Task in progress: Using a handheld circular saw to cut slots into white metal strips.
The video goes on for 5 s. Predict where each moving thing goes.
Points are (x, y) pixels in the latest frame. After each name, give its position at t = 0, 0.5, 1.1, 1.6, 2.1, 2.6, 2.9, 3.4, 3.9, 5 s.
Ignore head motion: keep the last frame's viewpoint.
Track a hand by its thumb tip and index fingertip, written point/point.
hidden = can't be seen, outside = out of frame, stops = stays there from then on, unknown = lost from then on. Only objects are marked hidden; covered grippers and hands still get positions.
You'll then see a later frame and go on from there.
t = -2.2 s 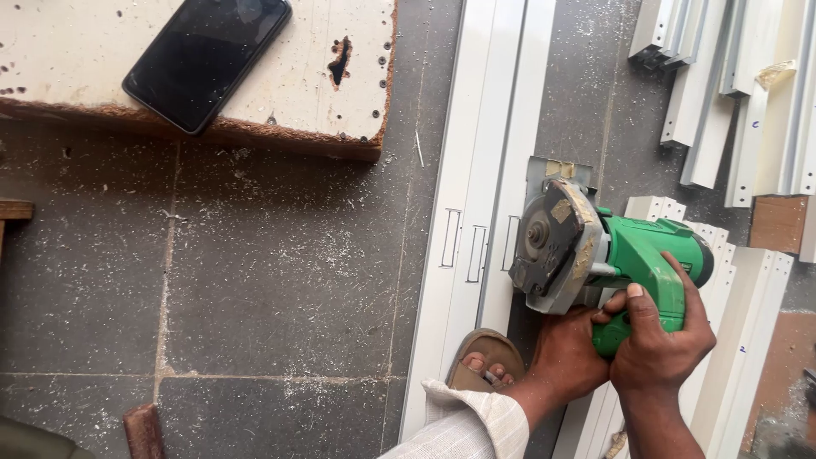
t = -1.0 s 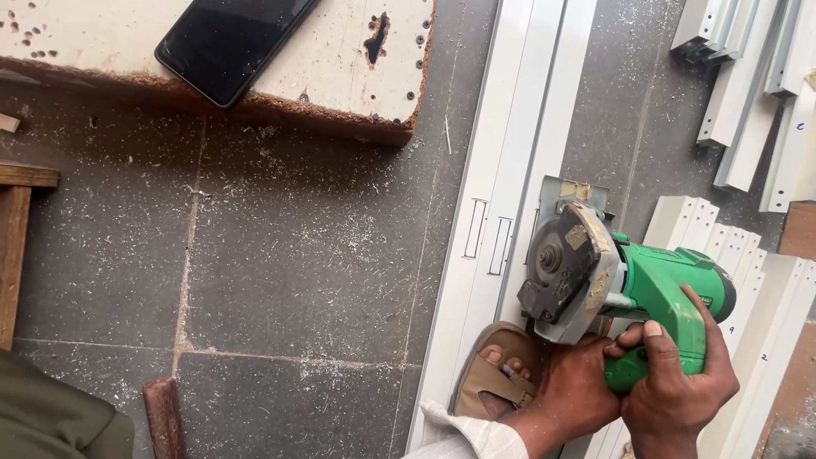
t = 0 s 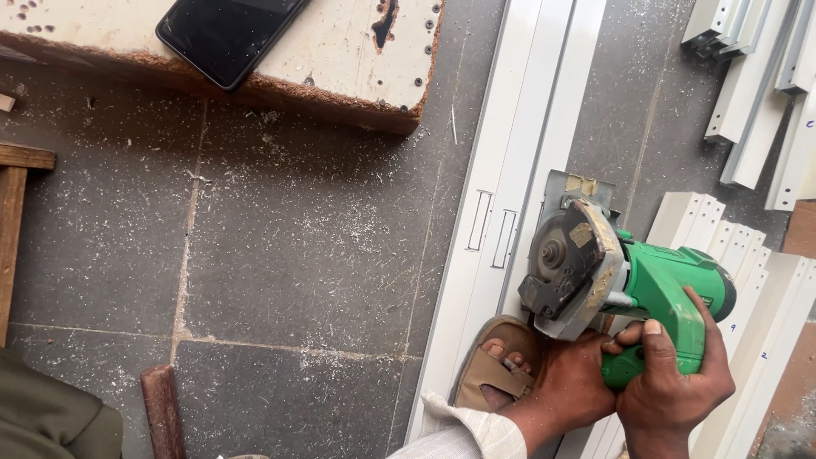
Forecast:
green handheld circular saw: (627, 273) (627, 270) (630, 268) (637, 264) (661, 292) (629, 345) (636, 336) (619, 349) (633, 346) (625, 332)
left hand: (630, 384)/(618, 358) (632, 384)/(620, 358) (637, 380)/(625, 352) (645, 375)/(632, 352) (678, 386)/(661, 374) (645, 457)/(633, 415) (636, 455)/(628, 417) (614, 435)/(621, 413) (630, 455)/(619, 422) (621, 440)/(608, 411)
right hand: (653, 321)/(674, 292) (654, 318)/(674, 291) (658, 312)/(677, 284) (669, 304)/(687, 277) (709, 333)/(731, 279) (666, 398)/(691, 352) (663, 403)/(691, 358) (640, 407)/(666, 371) (651, 402)/(681, 365) (637, 390)/(669, 354)

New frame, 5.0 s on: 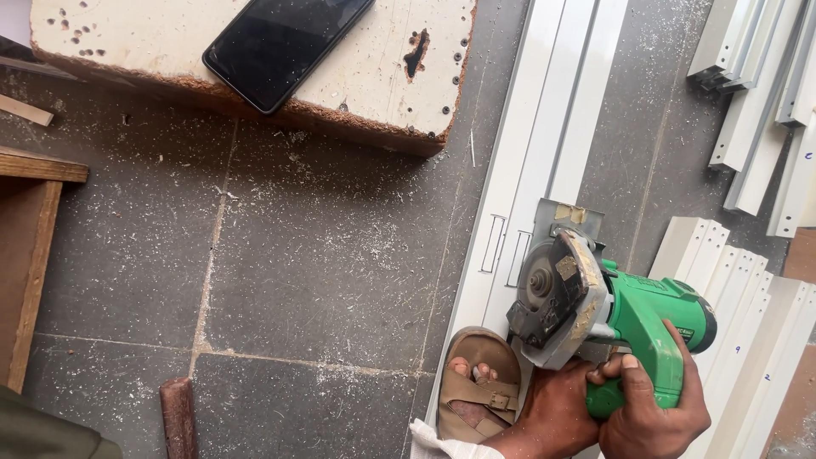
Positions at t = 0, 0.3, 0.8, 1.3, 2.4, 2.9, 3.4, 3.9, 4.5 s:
green handheld circular saw: (612, 306) (615, 303) (610, 296) (612, 295) (625, 278) (665, 339) (642, 327) (658, 311) (660, 313)
left hand: (613, 410)/(600, 383) (615, 409)/(602, 385) (614, 400)/(600, 378) (615, 402)/(597, 380) (645, 392)/(629, 363) outside/(676, 442) (659, 409)/(654, 384) (664, 402)/(653, 385) (658, 407)/(648, 390)
right hand: (625, 358)/(654, 323) (629, 357)/(658, 322) (624, 348)/(652, 315) (628, 343)/(656, 309) (659, 319)/(680, 280) (717, 397)/(750, 348) (679, 369)/(703, 329) (687, 354)/(713, 323) (684, 357)/(709, 330)

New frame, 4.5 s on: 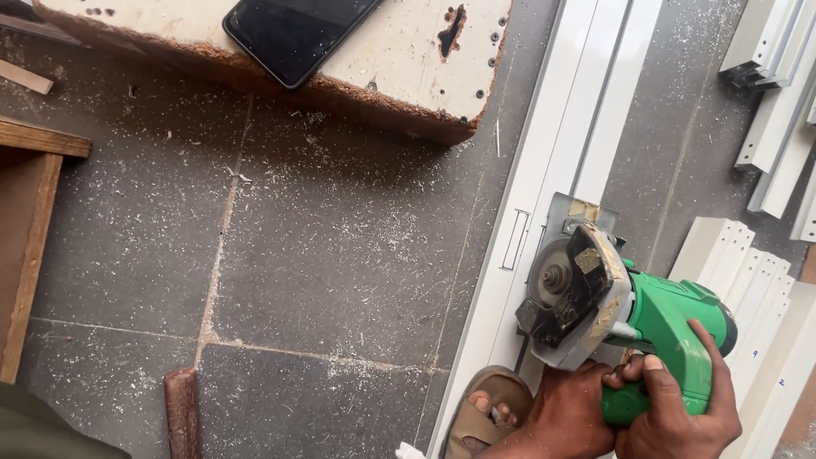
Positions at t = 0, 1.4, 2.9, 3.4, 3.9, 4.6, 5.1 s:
green handheld circular saw: (629, 306) (634, 288) (645, 297) (683, 369) (611, 321) (635, 302) (637, 294)
left hand: (624, 412)/(614, 393) (628, 395)/(613, 376) (642, 409)/(627, 387) (658, 448)/(662, 451) (632, 429)/(617, 393) (642, 413)/(631, 393) (639, 405)/(623, 386)
right hand: (651, 358)/(682, 327) (652, 341)/(682, 310) (667, 349)/(701, 314) (738, 447)/(783, 396) (649, 371)/(679, 318) (667, 353)/(696, 312) (667, 351)/(694, 306)

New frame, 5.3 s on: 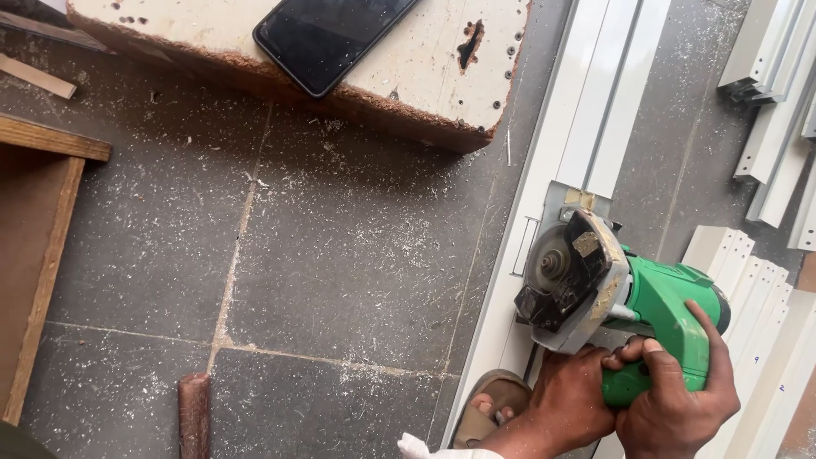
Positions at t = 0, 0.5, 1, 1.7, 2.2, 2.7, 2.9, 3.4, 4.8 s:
green handheld circular saw: (625, 289) (619, 282) (613, 279) (615, 266) (611, 255) (604, 271) (605, 281) (615, 272) (617, 265)
left hand: (624, 399)/(608, 379) (619, 388)/(604, 369) (614, 385)/(599, 364) (616, 369)/(603, 354) (616, 361)/(604, 344) (623, 378)/(609, 365) (621, 387)/(608, 373) (623, 382)/(604, 364) (616, 374)/(598, 358)
right hand: (651, 342)/(675, 304) (642, 336)/(667, 301) (637, 332)/(664, 292) (642, 313)/(663, 278) (637, 299)/(659, 259) (640, 319)/(656, 277) (641, 330)/(659, 288) (642, 322)/(663, 282) (640, 320)/(666, 280)

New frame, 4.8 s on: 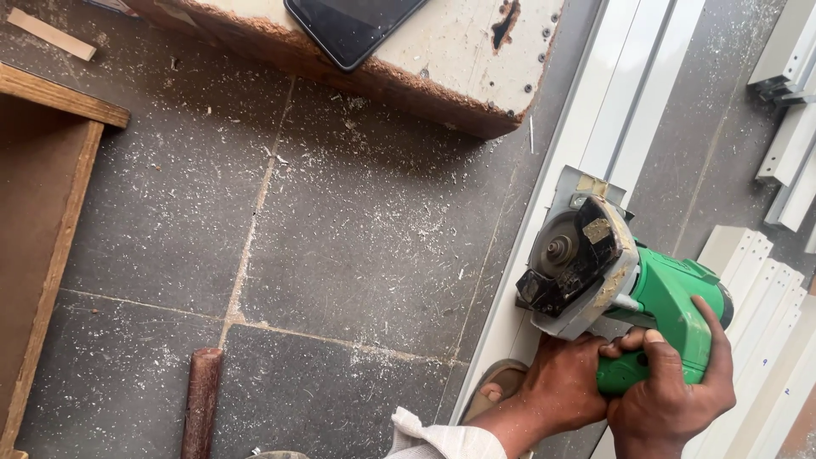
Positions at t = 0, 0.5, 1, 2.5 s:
green handheld circular saw: (631, 279) (634, 271) (632, 266) (648, 325)
left hand: (621, 389)/(604, 371) (626, 386)/(611, 370) (627, 376)/(617, 358) unknown
right hand: (653, 335)/(681, 298) (659, 326)/(684, 290) (655, 315)/(687, 275) (694, 372)/(720, 328)

